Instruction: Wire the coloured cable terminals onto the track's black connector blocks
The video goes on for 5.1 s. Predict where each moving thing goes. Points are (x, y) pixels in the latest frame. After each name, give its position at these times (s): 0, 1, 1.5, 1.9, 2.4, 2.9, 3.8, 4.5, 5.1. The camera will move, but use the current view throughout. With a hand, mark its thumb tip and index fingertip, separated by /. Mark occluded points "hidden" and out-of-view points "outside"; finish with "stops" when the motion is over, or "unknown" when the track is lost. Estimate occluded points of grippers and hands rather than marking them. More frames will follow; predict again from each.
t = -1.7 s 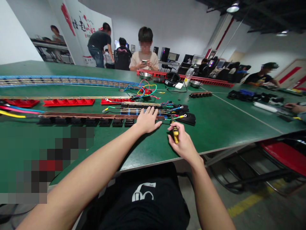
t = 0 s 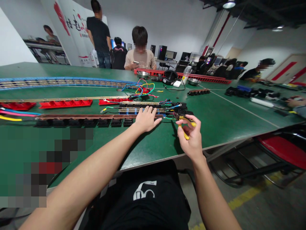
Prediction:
yellow and black handled pliers: (184, 125) (179, 127) (172, 123) (171, 126) (172, 127) (179, 123) (177, 122) (172, 122) (172, 122)
right hand: (179, 129)/(186, 117) (174, 128)/(171, 121) (166, 135)/(163, 129) (166, 136)/(163, 130) (168, 132)/(167, 125) (186, 120)/(179, 117) (176, 124)/(174, 116) (169, 131)/(165, 121) (169, 131)/(166, 124)

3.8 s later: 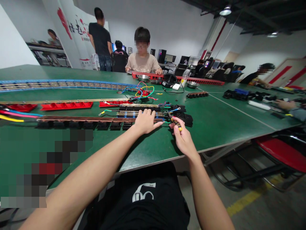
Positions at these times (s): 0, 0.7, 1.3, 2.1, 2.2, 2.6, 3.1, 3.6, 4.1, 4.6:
yellow and black handled pliers: (176, 124) (171, 124) (170, 124) (177, 125) (177, 125) (179, 124) (179, 124) (181, 119) (177, 111) (178, 112)
left hand: (164, 123)/(155, 113) (163, 123)/(155, 112) (163, 123)/(155, 112) (163, 123)/(155, 113) (163, 123)/(155, 113) (163, 123)/(155, 112) (163, 123)/(155, 113) (163, 122)/(155, 113) (154, 111)/(146, 105) (154, 113)/(146, 107)
right hand: (175, 126)/(172, 119) (168, 133)/(164, 123) (167, 133)/(164, 126) (176, 124)/(175, 120) (179, 123)/(177, 120) (185, 120)/(181, 119) (187, 120)/(182, 119) (183, 118)/(179, 114) (177, 105)/(173, 106) (181, 104)/(176, 106)

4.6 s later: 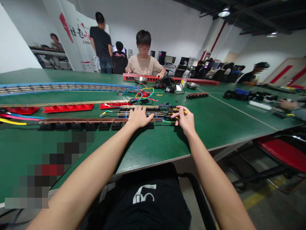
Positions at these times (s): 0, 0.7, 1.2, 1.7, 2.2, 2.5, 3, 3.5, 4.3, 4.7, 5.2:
yellow and black handled pliers: (178, 113) (176, 112) (171, 114) (167, 115) (164, 119) (164, 118) (167, 115) (169, 117) (173, 113) (177, 109) (175, 106)
right hand: (180, 106)/(176, 107) (170, 112)/(174, 104) (170, 117)/(166, 108) (170, 119)/(162, 112) (170, 122)/(159, 116) (162, 121)/(160, 115) (166, 117)/(163, 112) (170, 112)/(169, 112) (173, 111)/(172, 108) (178, 107)/(177, 104) (176, 104)/(176, 102)

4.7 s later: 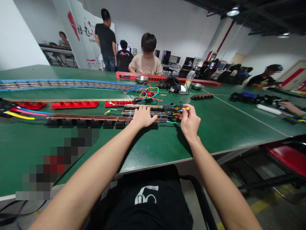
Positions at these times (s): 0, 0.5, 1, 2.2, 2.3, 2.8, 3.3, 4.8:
yellow and black handled pliers: (182, 110) (181, 107) (176, 106) (169, 113) (169, 114) (169, 115) (176, 111) (191, 116)
right hand: (183, 108)/(183, 105) (182, 105)/(181, 103) (174, 107)/(174, 102) (172, 115)/(163, 111) (172, 116)/(163, 112) (167, 117)/(162, 113) (175, 107)/(171, 106) (197, 111)/(191, 110)

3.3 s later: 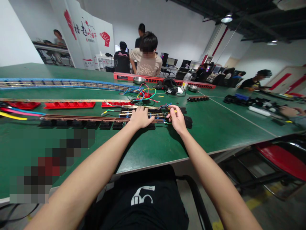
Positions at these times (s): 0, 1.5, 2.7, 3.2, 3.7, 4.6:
yellow and black handled pliers: (173, 112) (187, 117) (176, 133) (172, 132) (172, 133) (180, 131)
left hand: (154, 116)/(147, 109) (154, 116)/(147, 110) (164, 125)/(163, 122) (161, 124)/(162, 121) (161, 123)/(162, 121) (158, 123)/(161, 122)
right hand: (171, 108)/(168, 107) (192, 112)/(187, 111) (174, 136)/(171, 130) (170, 140)/(166, 136) (170, 138)/(168, 134) (184, 128)/(181, 126)

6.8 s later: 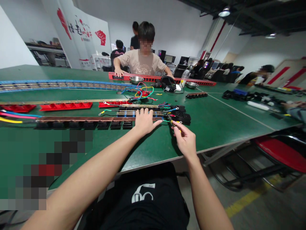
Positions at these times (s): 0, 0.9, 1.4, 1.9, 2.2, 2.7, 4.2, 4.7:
left hand: (163, 121)/(152, 114) (162, 120)/(152, 115) (156, 119)/(151, 115) stops
right hand: (175, 128)/(172, 122) (167, 135)/(163, 128) (169, 132)/(165, 126) (180, 125)/(175, 121) (178, 125)/(178, 121) (178, 125)/(176, 119) (170, 133)/(168, 124) (175, 127)/(172, 120)

